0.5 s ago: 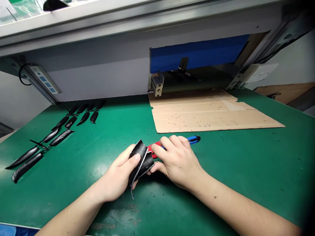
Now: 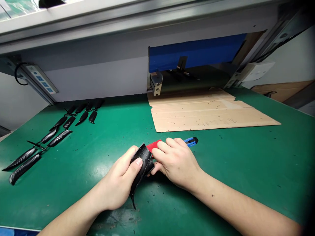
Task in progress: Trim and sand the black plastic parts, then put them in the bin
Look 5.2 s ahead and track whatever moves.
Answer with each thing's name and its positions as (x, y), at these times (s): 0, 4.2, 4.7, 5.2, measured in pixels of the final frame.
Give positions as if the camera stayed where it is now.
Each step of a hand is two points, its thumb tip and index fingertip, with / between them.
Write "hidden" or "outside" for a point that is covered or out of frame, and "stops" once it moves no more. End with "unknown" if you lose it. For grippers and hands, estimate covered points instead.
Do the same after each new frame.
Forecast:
curved black plastic part: (142, 165) outside outside hidden
right hand: (149, 163)/(160, 158) outside outside unknown

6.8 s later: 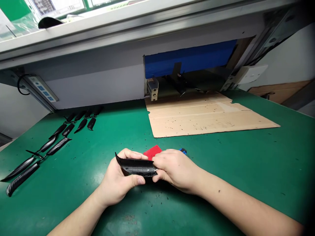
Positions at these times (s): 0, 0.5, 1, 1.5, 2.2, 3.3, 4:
blue utility knife: (183, 151) (184, 151) (185, 151) (186, 151) (186, 154) hidden (175, 159)
curved black plastic part: (136, 167) (138, 165) (137, 165) (119, 157) (119, 160) (121, 166) (123, 165)
curved black plastic part: (151, 178) (151, 178) (151, 178) (149, 181) (133, 152) (136, 161) (135, 156)
left hand: (146, 180)/(139, 158) (145, 177)/(136, 157) (145, 179)/(135, 158) (127, 156)/(127, 153) (132, 157)/(129, 142) (134, 169)/(131, 150) (135, 163)/(131, 147)
right hand: (152, 178)/(163, 173) (164, 174)/(154, 161) (161, 172)/(166, 174) (161, 171)/(161, 173) (154, 176)/(151, 159) (163, 187)/(163, 177) (163, 175)/(162, 163)

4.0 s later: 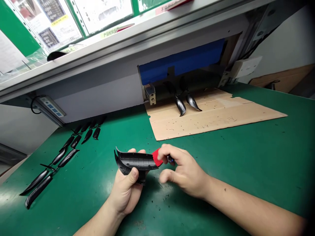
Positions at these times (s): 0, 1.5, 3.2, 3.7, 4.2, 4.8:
blue utility knife: (171, 159) hidden hidden hidden (201, 137) (278, 160)
curved black plastic part: (125, 169) outside hidden hidden hidden hidden
curved black plastic part: (136, 161) outside hidden hidden hidden hidden
left hand: (135, 167)/(131, 152) outside outside outside (137, 192)/(123, 164) (216, 220)/(183, 173)

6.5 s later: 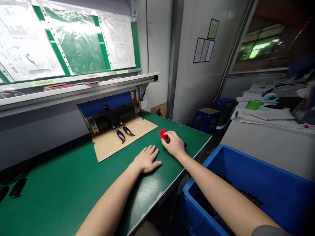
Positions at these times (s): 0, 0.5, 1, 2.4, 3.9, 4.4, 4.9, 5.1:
red sanding pad: (163, 134) (158, 137) (159, 136) (155, 139) hidden hidden (93, 160) (68, 172)
blue utility knife: (184, 144) (173, 151) (161, 144) (158, 148) hidden (83, 178) stops
sprue of four black plastic parts: (121, 128) (121, 128) (121, 128) (121, 128) (79, 169) (83, 177) (88, 181) (94, 186)
left hand: (162, 162)/(159, 149) (187, 218)/(197, 210) (101, 171)/(96, 162) unknown
right hand: (164, 139)/(164, 135) (161, 139)/(162, 136) (161, 139)/(162, 136) (158, 144)/(158, 140) unknown

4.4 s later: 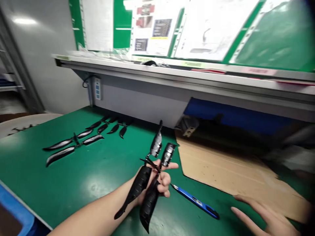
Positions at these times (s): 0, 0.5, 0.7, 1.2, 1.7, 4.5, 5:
red sanding pad: hidden (252, 217) (196, 186) (189, 189) (190, 195) hidden hidden
sprue of four black plastic parts: (154, 166) (156, 174) (160, 185) (157, 189) (156, 189) hidden hidden
left hand: (160, 159)/(177, 165) (168, 170)/(182, 174) (174, 179)/(178, 203) (177, 184)/(175, 206) (176, 184)/(175, 209) unknown

